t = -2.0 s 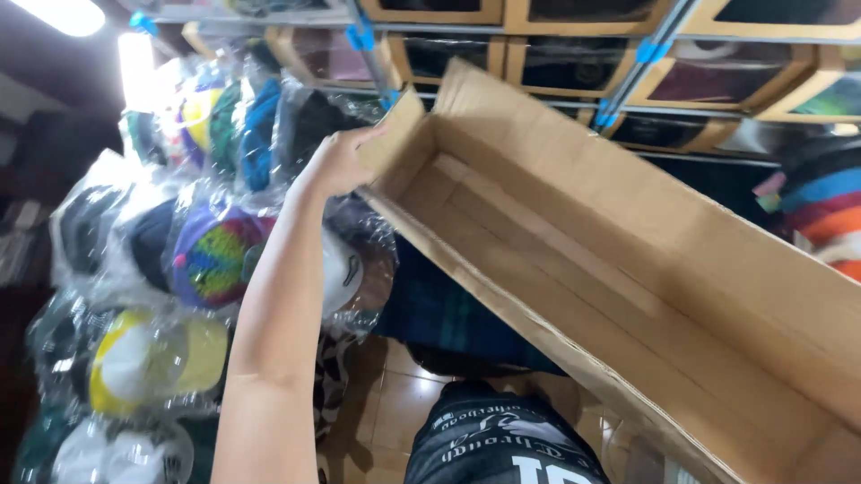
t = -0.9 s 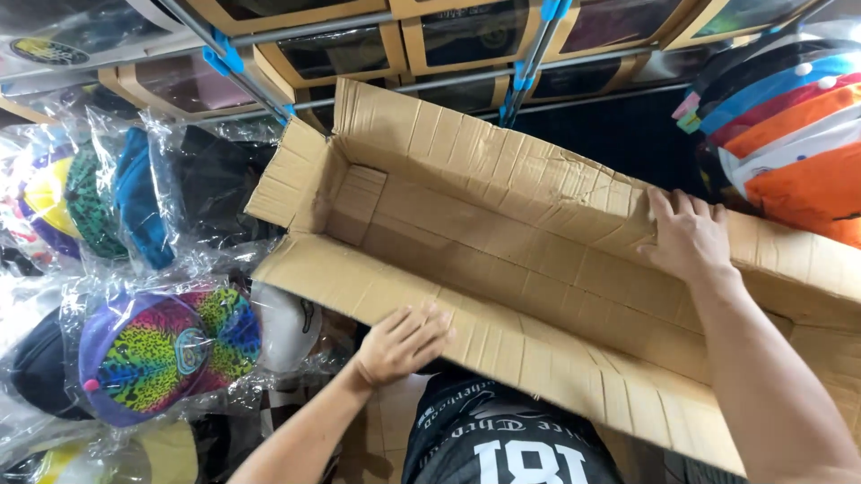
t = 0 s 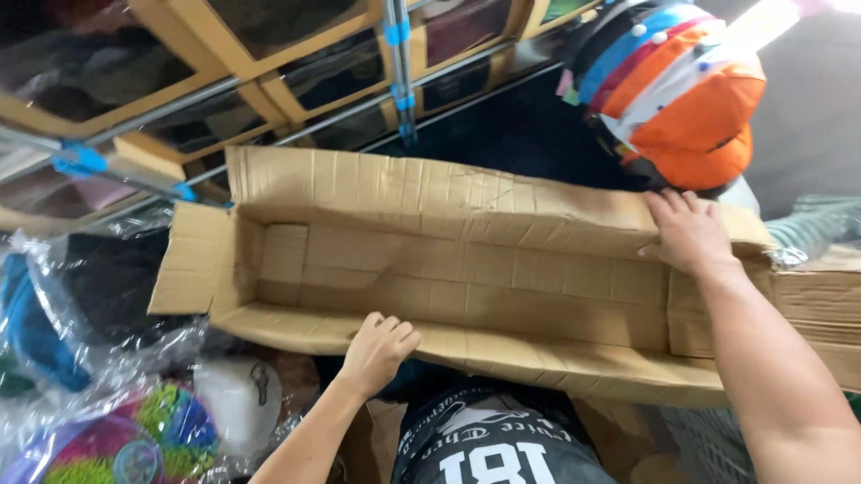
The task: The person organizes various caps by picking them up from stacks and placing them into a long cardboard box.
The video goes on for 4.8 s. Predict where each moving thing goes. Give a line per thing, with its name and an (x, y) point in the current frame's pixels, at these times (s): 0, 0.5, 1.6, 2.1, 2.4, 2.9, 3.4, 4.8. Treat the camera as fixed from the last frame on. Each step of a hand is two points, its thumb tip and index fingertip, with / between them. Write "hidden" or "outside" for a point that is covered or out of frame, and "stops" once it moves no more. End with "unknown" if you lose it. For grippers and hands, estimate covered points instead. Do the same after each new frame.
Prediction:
long cardboard box: (478, 282) (475, 288) (495, 275) stops
orange NY cap: (700, 130) (700, 130) (735, 182) (378, 268) (318, 260) (284, 262) (272, 260) (272, 260)
orange NY cap: (648, 78) (648, 78) (648, 78) (648, 78) (648, 78) (648, 78) (648, 78) (687, 89)
white Ryder Cup cap with blue brim: (666, 97) (666, 97) (666, 97) (666, 97) (666, 97) (666, 97) (666, 97) (727, 138)
left hand: (394, 338)/(407, 346) (441, 375)/(459, 349) (530, 346)/(499, 303) (318, 323)/(266, 297) (283, 356)/(214, 326) (273, 338)/(227, 305) (284, 297)/(233, 275) (699, 107)/(661, 46)
right hand: (640, 253)/(645, 195) (639, 254)/(642, 232) (738, 159)/(730, 149) (447, 275)/(440, 260) (365, 269)/(365, 263) (334, 276)/(356, 248) (388, 282)/(381, 264) (741, 165)/(769, 130)

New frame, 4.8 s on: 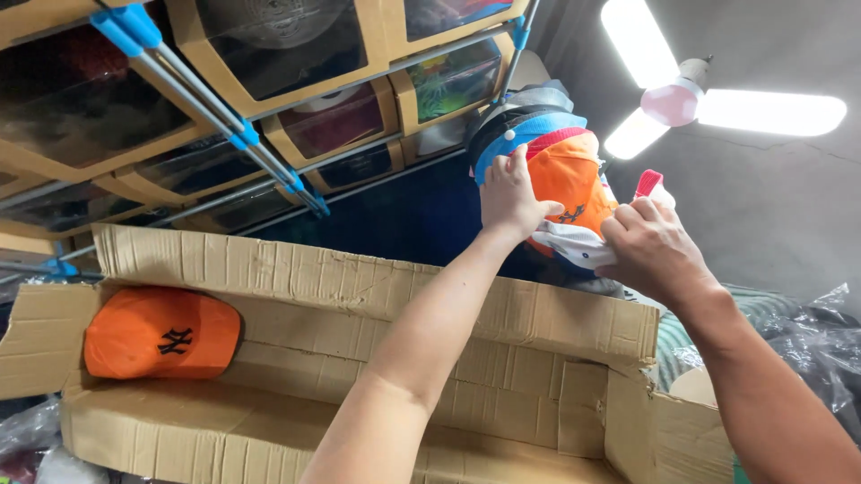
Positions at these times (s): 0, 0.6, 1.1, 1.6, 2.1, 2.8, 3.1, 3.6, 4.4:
orange NY cap: (568, 186) (480, 145) (249, 297) (276, 358) (246, 336) (181, 337) (181, 333) (175, 336) (166, 340)
white Ryder Cup cap with blue brim: (599, 239) (580, 232) (429, 221) (405, 207) stops
left hand: (564, 210)/(524, 150) (466, 139)/(454, 140) (171, 328)/(166, 332) (154, 420)/(150, 418) (61, 376)/(60, 371) (124, 361)/(105, 348) (87, 365)/(42, 340) (117, 370)/(54, 341) outside/(292, 438)
right hand: (602, 271)/(619, 242) (575, 260)/(563, 252) (420, 236)/(394, 212) (331, 353)/(354, 358) (275, 359)/(286, 340) (207, 345)/(228, 351) (233, 356)/(246, 357) (207, 359)/(238, 342) outside/(375, 444)

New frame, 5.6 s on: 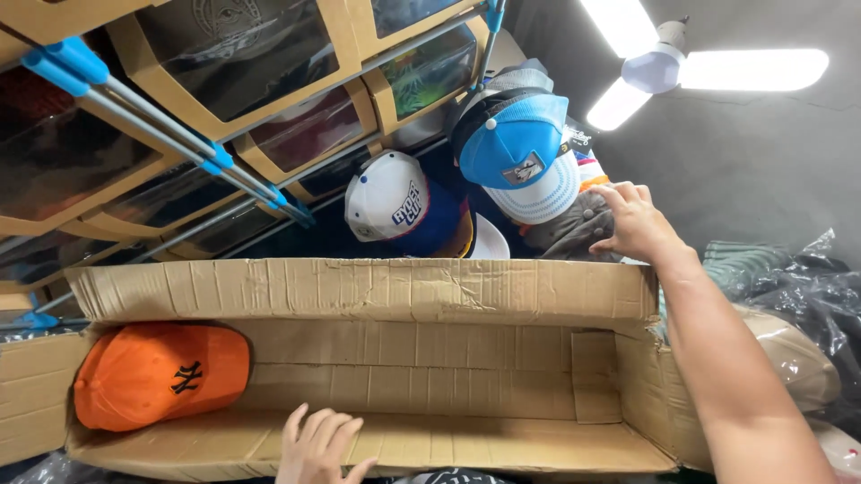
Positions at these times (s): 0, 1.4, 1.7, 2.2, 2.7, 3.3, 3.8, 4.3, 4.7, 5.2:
orange NY cap: (593, 183) (569, 214) (557, 211) (606, 151) (473, 253) (282, 344) (241, 370) (245, 364) (300, 355) (226, 351)
left hand: (378, 459)/(357, 424) (597, 248)/(581, 256) (589, 243)/(564, 259) (567, 245)/(539, 245) (436, 317)/(435, 273) (235, 444)/(255, 409) outside/(206, 480) outside/(208, 481) outside outside
right hand: (591, 256)/(590, 190) (583, 209)/(594, 199) (585, 200)/(592, 196) (656, 151)/(658, 146) (545, 233)/(568, 169) (327, 391)/(319, 366) (261, 418)/(269, 358) (252, 386)/(254, 343) (314, 378)/(311, 343) (235, 393)/(260, 352)

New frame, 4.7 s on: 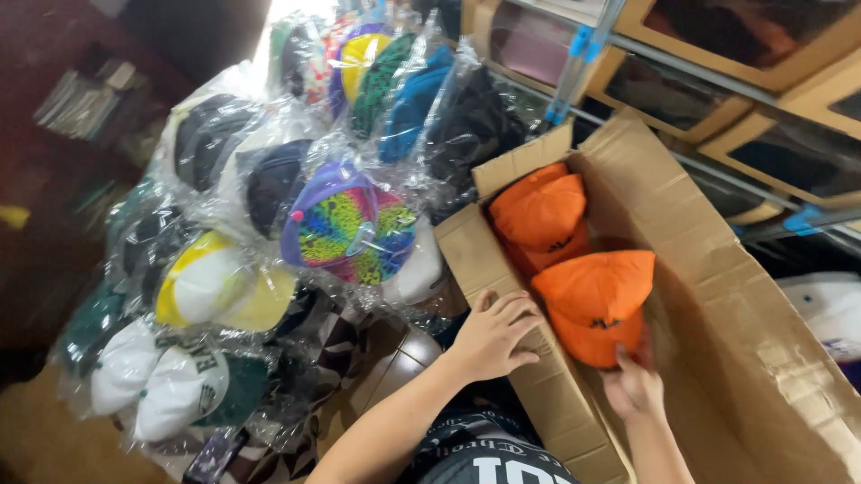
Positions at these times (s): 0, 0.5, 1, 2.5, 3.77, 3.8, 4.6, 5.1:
orange NY cap: (596, 304) (553, 239) (558, 226) (548, 229) stops
soft gray cap: outside outside outside outside outside outside (774, 248) (777, 264)
left hand: (537, 361)/(541, 321) (530, 362)/(540, 323) (547, 253)/(530, 191) (529, 385)/(558, 376) (547, 396)/(581, 394) (548, 396)/(581, 394) (552, 396)/(582, 394) (539, 391)/(567, 387)
right hand: (619, 342)/(646, 320) (562, 282)/(596, 276) (554, 278)/(575, 255) outside outside outside (798, 279)/(843, 251) outside

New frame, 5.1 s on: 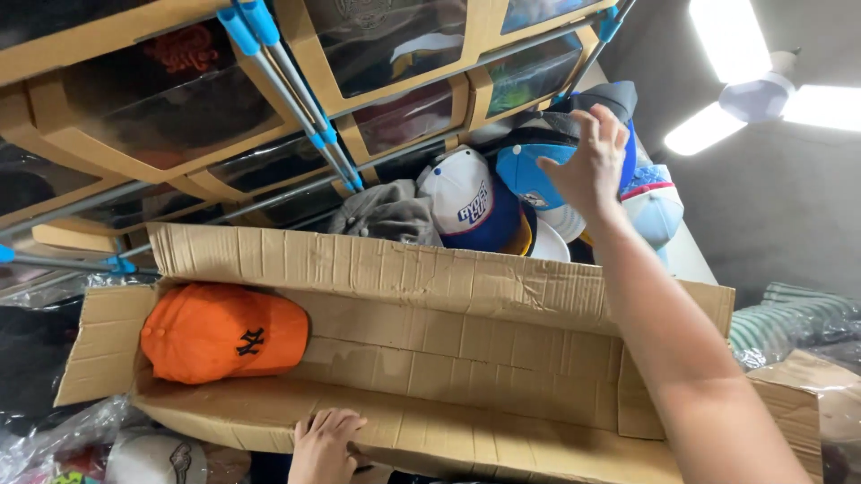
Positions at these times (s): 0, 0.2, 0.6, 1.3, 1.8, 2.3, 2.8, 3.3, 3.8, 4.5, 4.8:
gray and white trucker cap: (552, 121) (550, 121) (548, 122) (374, 233) (402, 260) (406, 281) (397, 312) (388, 307) (280, 335) (237, 333) (233, 334)
black cap with small logo: (549, 139) (544, 141) (535, 145) (395, 250) (433, 277) (496, 278) hidden hidden hidden hidden hidden
blue cap with white brim, nested on a dark cap: (538, 177) (538, 177) (550, 182) (439, 294) (464, 325) (528, 316) (558, 176) (542, 195) stops
left hand: (343, 457)/(362, 427) (348, 456)/(363, 417) (421, 429)/(399, 376) (428, 344)/(400, 319) (365, 365)/(389, 311) (352, 342)/(381, 311) (351, 365)/(350, 329) (373, 378)/(362, 375) (209, 412)/(137, 397) (203, 383)/(152, 342) (212, 385)/(170, 337)
right hand: (537, 164)/(564, 120) (526, 193)/(563, 124) (550, 218)/(590, 186) (487, 316)/(529, 266) (484, 340)/(460, 343) (537, 340)/(516, 316) (582, 201)/(600, 197) (468, 326)/(451, 313) (301, 352)/(332, 320) (225, 380)/(258, 323) (224, 398)/(250, 329)

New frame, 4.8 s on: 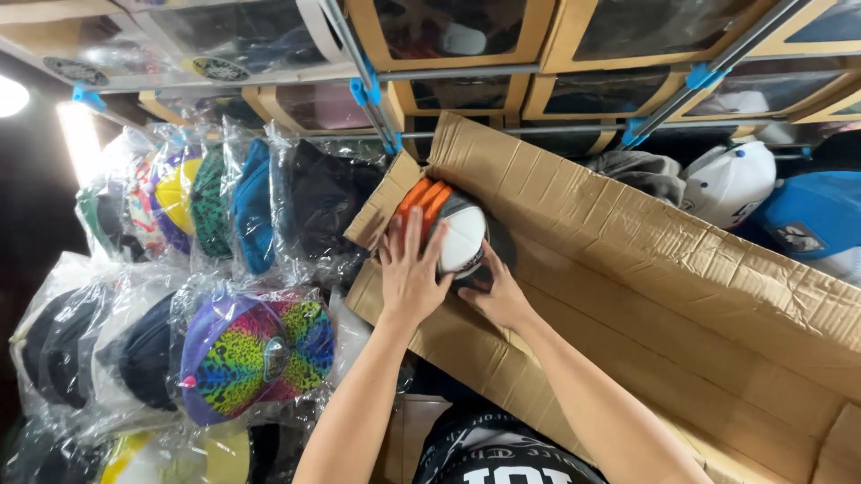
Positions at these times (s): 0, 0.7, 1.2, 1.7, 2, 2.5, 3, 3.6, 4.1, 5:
black cap with small logo: hidden hidden hidden hidden outside outside (588, 235) (548, 263) (547, 268) (484, 248)
blue cap with white brim, nested on a dark cap: (815, 218) (815, 218) (815, 218) (815, 218) (821, 211) outside (608, 292) (601, 307) (676, 310) (542, 291)
left hand: (448, 276)/(445, 219) (488, 356)/(509, 331) (530, 311)/(501, 286) (576, 359)/(547, 337) (577, 356)/(550, 336) (606, 347)/(586, 321) (546, 290)/(588, 278) (508, 281)/(531, 268) (463, 276)/(507, 241) (466, 252)/(459, 249)
right hand: (458, 291)/(485, 240) (546, 377)/(534, 343) (540, 397)/(540, 348) outside outside outside (680, 321)/(657, 314) (640, 335)/(619, 321) (665, 342)/(644, 319) (591, 315)/(597, 293)

